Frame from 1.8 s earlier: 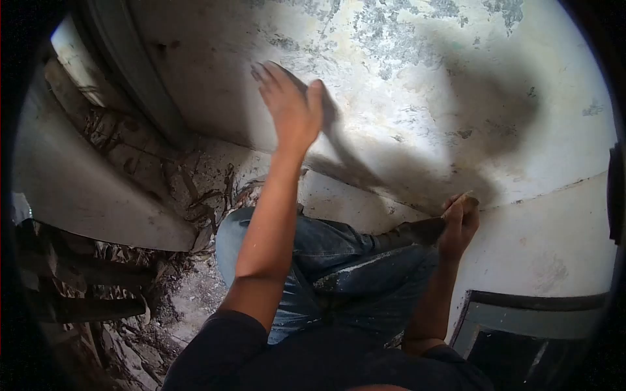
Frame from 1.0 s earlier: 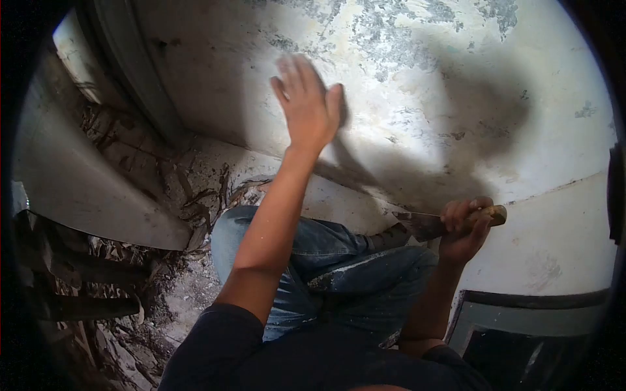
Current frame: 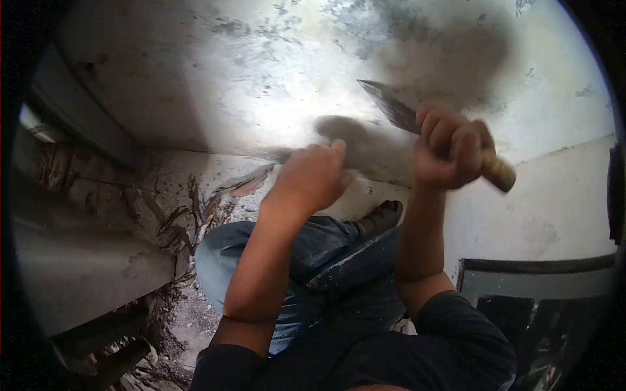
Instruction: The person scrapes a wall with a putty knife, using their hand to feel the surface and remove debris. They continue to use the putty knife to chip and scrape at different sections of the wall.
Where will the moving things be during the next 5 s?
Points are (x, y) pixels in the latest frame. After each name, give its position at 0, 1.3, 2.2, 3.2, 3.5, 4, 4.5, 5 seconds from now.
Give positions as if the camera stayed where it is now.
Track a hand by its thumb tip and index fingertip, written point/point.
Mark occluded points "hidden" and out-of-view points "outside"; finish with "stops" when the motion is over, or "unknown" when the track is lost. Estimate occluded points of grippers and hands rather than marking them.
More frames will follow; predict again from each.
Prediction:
putty knife with yellow wooden handle: (416, 123) (456, 124) (462, 118) (357, 125) (330, 125) (308, 159) (283, 145) (263, 143)
left hand: (352, 174)/(336, 158) (344, 167)/(326, 153) (347, 171)/(330, 146) (338, 133)/(289, 93) (356, 134)/(297, 112) (314, 142)/(266, 127) (282, 134)/(245, 125) (267, 131)/(228, 127)
right hand: (464, 128)/(458, 154) (506, 129)/(491, 155) (502, 123)/(492, 148) (415, 112)/(400, 135) (355, 115)/(349, 124) (313, 173)/(308, 161) (292, 154)/(292, 141) (270, 156)/(278, 146)

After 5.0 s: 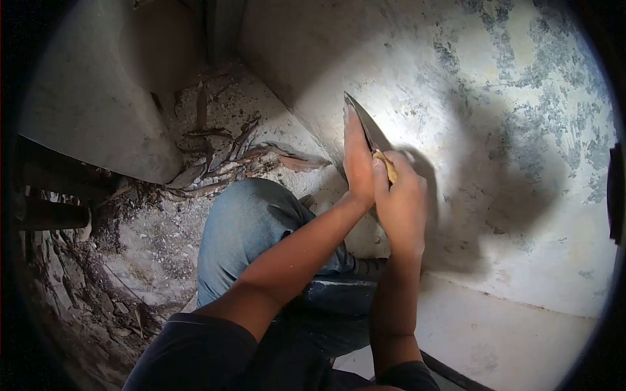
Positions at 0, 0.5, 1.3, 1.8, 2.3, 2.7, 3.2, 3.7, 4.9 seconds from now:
putty knife with yellow wooden handle: (374, 148) (379, 151) (376, 147) (367, 133) (368, 130) (366, 128) (370, 128) (382, 142) (376, 133)
left hand: (380, 141)/(351, 109) (381, 146)/(357, 110) (376, 141)/(352, 107) (369, 127)/(345, 94) (367, 124)/(342, 92) (370, 125)/(343, 93) (367, 120)/(347, 89) (375, 131)/(358, 95) (368, 123)/(352, 92)
right hand: (379, 164)/(386, 161) (383, 166)/(389, 163) (377, 160)/(384, 158) (374, 146)/(382, 143) (372, 143)/(381, 137) (375, 143)/(384, 142) (380, 142)/(386, 138) (387, 153)/(390, 145) (384, 145)/(390, 140)

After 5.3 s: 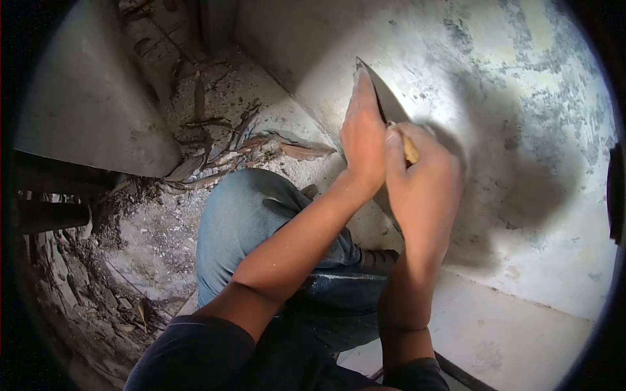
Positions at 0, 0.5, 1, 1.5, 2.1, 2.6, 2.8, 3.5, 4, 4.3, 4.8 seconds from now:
putty knife with yellow wooden handle: (386, 120) (382, 117) (389, 128) (391, 127) (390, 129) (378, 114) (375, 114) (377, 119) (379, 117) (382, 117) (376, 105)
left hand: (384, 110)/(360, 71) (374, 106)/(356, 71) (380, 117)/(364, 79) (380, 116)/(362, 79) (384, 115)/(364, 75) (372, 101)/(349, 70) (365, 104)/(347, 74) (374, 108)/(354, 77) (370, 102)/(350, 70) (376, 108)/(356, 70) (368, 95)/(346, 61)
right hand: (396, 138)/(403, 131) (390, 133)/(397, 131) (392, 142)/(398, 139) (398, 141)/(403, 132) (396, 147)/(405, 140) (387, 129)/(393, 126) (382, 130)/(389, 125) (383, 134)/(394, 131) (385, 133)/(394, 132) (388, 133)/(397, 129) (389, 115)/(392, 114)

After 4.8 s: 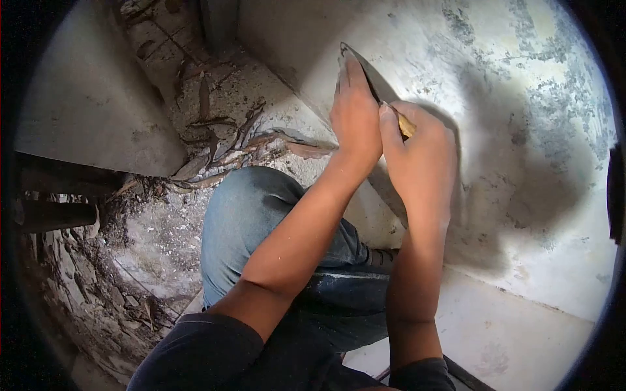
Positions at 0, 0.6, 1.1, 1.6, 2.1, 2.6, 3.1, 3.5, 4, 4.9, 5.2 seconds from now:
putty knife with yellow wooden handle: (379, 100) (388, 115) (458, 165) (571, 192) (521, 212) (475, 158) (487, 148) (484, 141) (489, 156) (481, 155) (472, 176)
left hand: (370, 90)/(347, 56) (381, 103)/(359, 64) (446, 146)/(446, 89) (543, 173)/(584, 124) (496, 196)/(523, 132) (487, 161)/(445, 66) (493, 182)/(459, 85) (492, 180)/(459, 86) (491, 175)/(459, 86) (489, 166)/(457, 82) (464, 155)/(457, 91)
right hand: (391, 110)/(395, 109) (394, 131)/(397, 122) (454, 205)/(462, 184) (579, 283)/(578, 228) (571, 311)/(561, 261) (529, 195)/(506, 199) (541, 224)/(513, 213) (548, 221)/(516, 210) (536, 238)/(509, 226) (525, 244)/(500, 236) (493, 255)/(494, 217)

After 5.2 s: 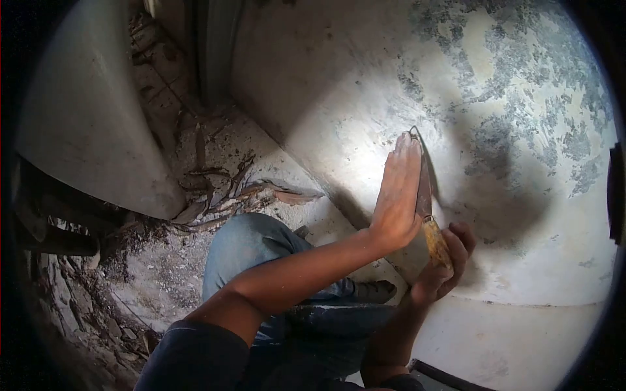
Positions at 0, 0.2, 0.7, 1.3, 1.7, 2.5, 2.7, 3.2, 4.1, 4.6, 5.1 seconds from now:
putty knife with yellow wooden handle: (425, 208) (415, 210) (375, 188) (358, 174) (360, 168) (352, 154) (354, 154) (352, 160) (365, 168) (373, 177) (375, 178)
left hand: (422, 192)/(410, 142) (413, 194)/(403, 149) (379, 176)/(354, 139) (362, 164)/(336, 131) (359, 158)/(332, 127) (365, 153)/(334, 124) (366, 150)/(331, 122) (365, 153)/(333, 126) (383, 168)/(343, 134) (383, 172)/(350, 134) (379, 169)/(351, 132)
right hand: (448, 266)/(447, 237) (428, 249)/(434, 229) (375, 209)/(378, 189) (359, 188)/(363, 175) (362, 176)/(365, 164) (353, 165)/(358, 161) (356, 166)/(361, 162) (350, 165)/(358, 163) (366, 183)/(371, 177) (372, 191)/(378, 177) (376, 192)/(382, 181)

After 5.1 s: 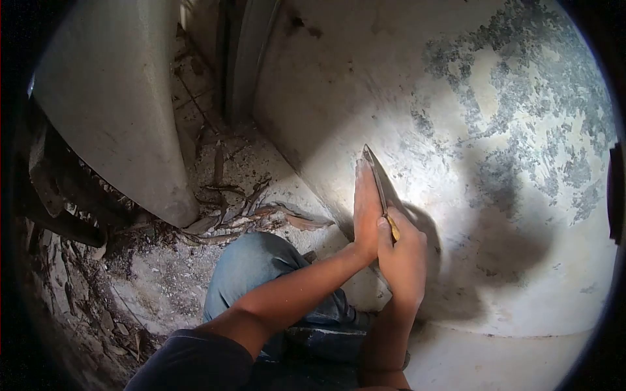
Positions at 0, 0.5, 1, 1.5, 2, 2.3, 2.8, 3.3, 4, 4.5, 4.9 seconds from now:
putty knife with yellow wooden handle: (384, 208) (381, 195) (364, 144) (393, 142) (371, 134) (367, 132) (375, 144) (367, 147) (364, 146) (360, 156) (359, 150)
left hand: (389, 200)/(365, 164) (386, 188)/(362, 150) (366, 139)/(348, 97) (379, 122)/(371, 75) (362, 121)/(355, 80) (358, 119)/(351, 80) (372, 135)/(358, 98) (356, 136)/(346, 100) (350, 136)/(340, 103) (349, 143)/(338, 109) (348, 141)/(338, 106)
right hand: (384, 221)/(391, 211) (382, 207)/(386, 193) (366, 160)/(371, 154) (394, 164)/(395, 144) (376, 152)/(377, 141) (370, 148)/(372, 144) (381, 163)/(383, 163) (368, 159)/(372, 161) (365, 160)/(371, 151) (361, 168)/(365, 168) (359, 165)/(363, 166)

